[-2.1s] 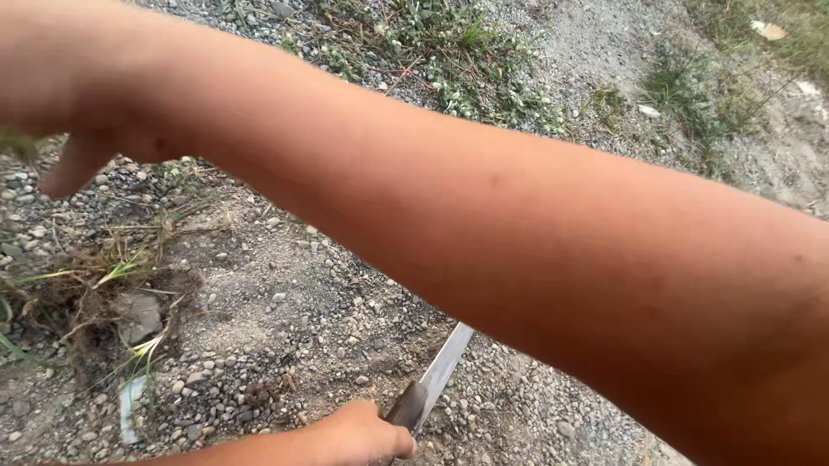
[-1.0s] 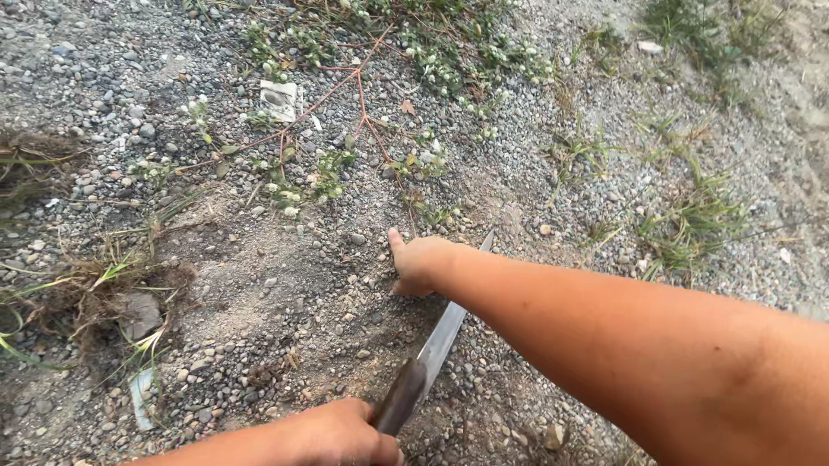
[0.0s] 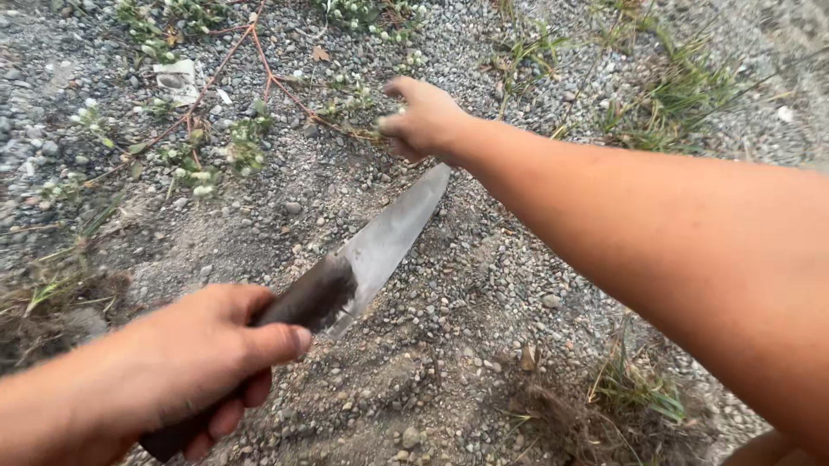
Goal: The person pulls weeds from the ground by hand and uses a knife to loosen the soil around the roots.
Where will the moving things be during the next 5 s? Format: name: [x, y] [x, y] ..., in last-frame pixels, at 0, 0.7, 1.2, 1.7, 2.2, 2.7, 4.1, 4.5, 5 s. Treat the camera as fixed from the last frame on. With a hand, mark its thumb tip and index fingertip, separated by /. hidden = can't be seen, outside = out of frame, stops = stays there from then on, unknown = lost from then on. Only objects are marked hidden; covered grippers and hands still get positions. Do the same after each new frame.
large knife with dark handle: [342, 274] [352, 271] [454, 290] [351, 261] [474, 213] [451, 224] [407, 194] [406, 177] [467, 156]
bunch of grassy weeds with roots: [561, 129] [561, 129] [556, 132] [575, 126] [564, 119] [556, 143] [575, 187] [647, 219] [656, 230]
left hand: [297, 342]/[270, 351] [303, 271]/[259, 318] [444, 327]/[421, 331] [305, 310]/[273, 307] [461, 238]/[427, 257] [440, 254]/[416, 262] [363, 217]/[351, 200] [340, 194]/[317, 187] [412, 127]/[381, 164]
right hand: [384, 128]/[385, 95] [544, 167]/[573, 143] [524, 152]/[561, 133] [564, 130]/[569, 147] [548, 130]/[545, 147] [550, 150]/[546, 163] [606, 170]/[583, 187] [704, 216]/[694, 219] [693, 177]/[683, 195]

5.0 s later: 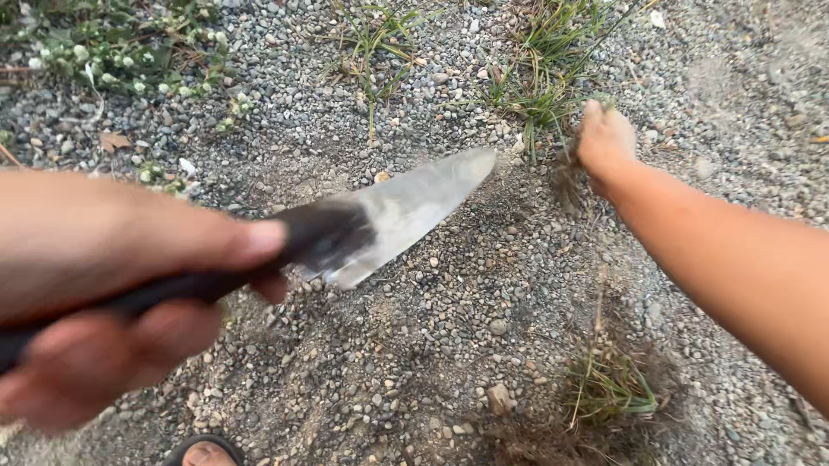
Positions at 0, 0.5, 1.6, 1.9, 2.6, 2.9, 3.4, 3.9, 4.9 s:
large knife with dark handle: [343, 236] [397, 239] [421, 214] [388, 201] [312, 255] [309, 274] [332, 251] [372, 230] [384, 224]
bunch of grassy weeds with roots: [571, 171] [538, 134] [551, 125] [541, 131] [550, 48] outside [525, 111] [523, 119] [533, 119]
left hand: [261, 242]/[248, 291] [381, 274]/[354, 298] [411, 242]/[393, 238] [357, 235]/[343, 215] [266, 310]/[233, 316] [254, 337]/[217, 349] [265, 276]/[249, 313] [347, 274]/[339, 259] [367, 262]/[351, 245]
right hand: [587, 106]/[584, 123] [539, 110]/[550, 108] [550, 110]/[562, 103] [538, 117]/[555, 116] [572, 1]/outside [572, 31]/[594, 24] [509, 138]/[515, 91] [509, 125]/[525, 114] [528, 99]/[535, 88]

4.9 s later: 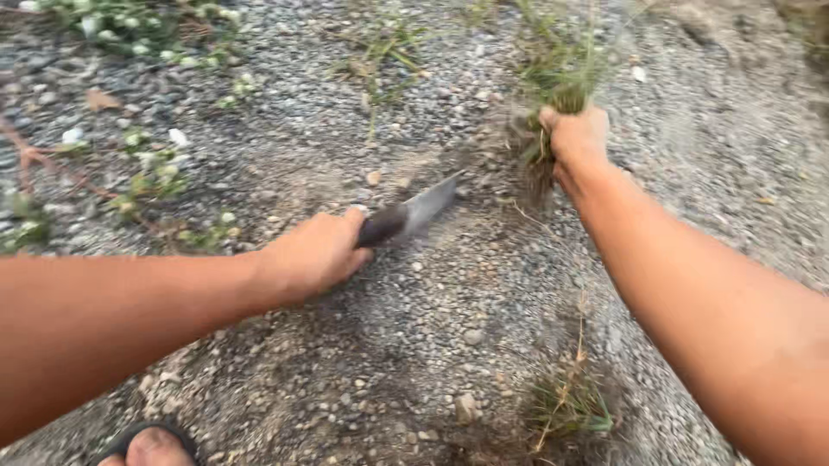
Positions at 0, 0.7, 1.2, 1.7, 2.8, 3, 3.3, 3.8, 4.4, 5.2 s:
large knife with dark handle: [396, 220] [334, 310] [369, 247] [291, 319] [350, 269] [312, 280] [261, 345] [349, 321] [262, 334] [307, 246]
bunch of grassy weeds with roots: [544, 129] [547, 165] [633, 136] [504, 175] [520, 188] [593, 153] [641, 118] [566, 220] [585, 130] [419, 135]
left hand: [376, 258]/[360, 239] [278, 344]/[252, 360] [328, 293]/[311, 277] [231, 377]/[226, 381] [328, 319]/[313, 306] [268, 346]/[241, 328] [185, 427]/[169, 414] [300, 363]/[275, 376] [179, 427]/[179, 412] [292, 276]/[283, 284]
right hand: [542, 110]/[548, 99] [532, 150]/[532, 109] [633, 71]/[634, 81] [470, 168]/[489, 151] [500, 142]/[509, 150] [561, 113]/[564, 121] [611, 62]/[615, 73] [523, 206]/[528, 189] [567, 97]/[556, 88] [384, 112]/[408, 96]

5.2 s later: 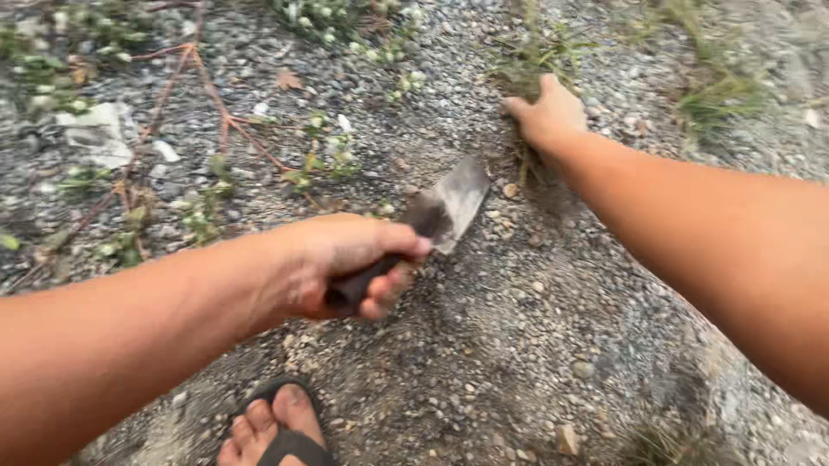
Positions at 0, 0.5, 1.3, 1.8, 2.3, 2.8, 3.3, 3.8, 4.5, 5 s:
large knife with dark handle: [430, 224] [391, 227] [420, 179] [390, 183] [383, 177] [400, 160] [331, 178] [466, 125] [406, 197] [416, 240]
bunch of grassy weeds with roots: [531, 136] [529, 136] [521, 119] [524, 113] [536, 91] [522, 105] [597, 58] [548, 44] [628, 149] [642, 214]
left hand: [407, 249]/[397, 255] [368, 284]/[368, 273] [420, 211]/[397, 225] [357, 235]/[343, 217] [349, 195]/[320, 223] [380, 209]/[361, 196] [274, 234]/[215, 241] [471, 138]/[460, 158] [371, 260]/[341, 241] [387, 321]/[351, 312]
right hand: [505, 104]/[532, 93] [523, 91]/[523, 101] [485, 85]/[495, 75] [523, 70]/[519, 75] [515, 50]/[535, 9] [529, 56]/[539, 38] [573, 34]/[577, 30] [541, 24]/[560, 23] [673, 95]/[662, 106] [654, 168]/[646, 169]

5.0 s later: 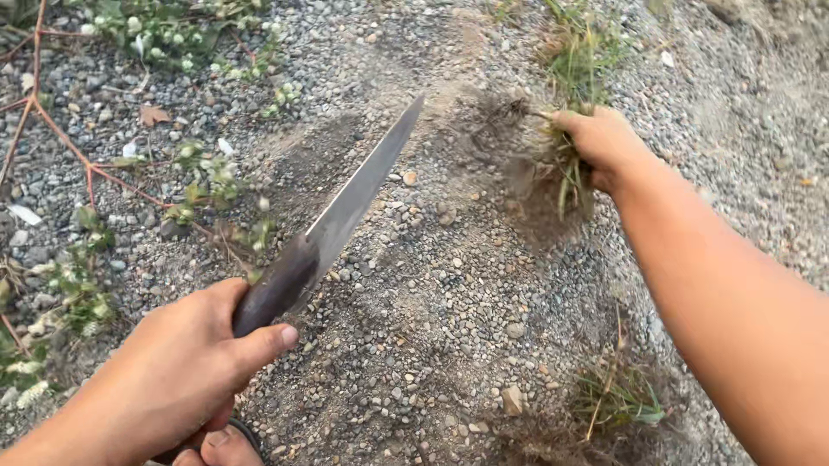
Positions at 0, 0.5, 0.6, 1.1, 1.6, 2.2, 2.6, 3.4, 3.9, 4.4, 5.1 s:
large knife with dark handle: [308, 251] [324, 257] [329, 253] [336, 255] [315, 248] [308, 280] [176, 324] outside [58, 134] [230, 113] [274, 88]
bunch of grassy weeds with roots: [551, 162] [567, 183] [561, 183] [741, 199] [653, 238] stops
left hand: [294, 338]/[258, 339] [301, 347]/[269, 349] [298, 343]/[265, 351] [300, 340]/[262, 343] [297, 324]/[271, 321] [286, 341]/[258, 377] [64, 433]/[24, 452] outside [24, 148]/outside [226, 132]/[225, 142] [252, 82]/[188, 101]
right hand: [554, 114]/[550, 118] [571, 135]/[567, 137] [566, 149]/[562, 149] [702, 144]/[703, 142] [582, 126]/[585, 118] [415, 149]/[430, 112] [386, 163]/[403, 117] [370, 190]/[373, 148] [365, 250]/[381, 203] [329, 264]/[363, 217] [295, 265]/[326, 232]

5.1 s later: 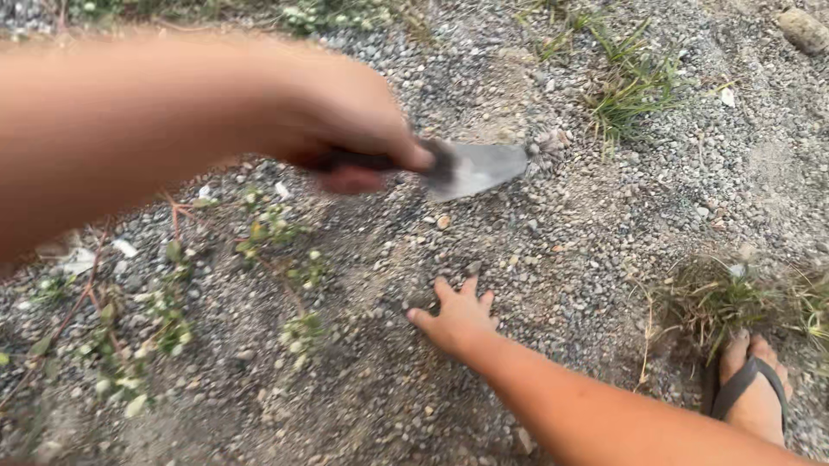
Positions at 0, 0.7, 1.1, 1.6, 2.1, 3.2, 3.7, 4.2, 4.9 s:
large knife with dark handle: [440, 167] [467, 226] [535, 195] [555, 221] [545, 211] [576, 206] [584, 191] [571, 205] [700, 138]
green grass tuft with roots: [630, 97] [630, 97] [630, 97] [636, 96] [627, 107] [653, 106] stops
left hand: [419, 161]/[362, 183] [448, 261]/[425, 248] [496, 230]/[456, 256] [553, 258]/[530, 269] [533, 257]/[495, 265] [558, 252]/[522, 262] [589, 222]/[555, 232] [564, 240]/[531, 232] [670, 148]/[634, 179]
right hand: [408, 314]/[434, 278] [578, 125]/[569, 119] [577, 116]/[591, 75] [582, 90]/[592, 86] [593, 83]/[600, 85] [638, 74]/[642, 79] [625, 89]/[636, 88] [654, 103]/[655, 110] [663, 90]/[675, 60]

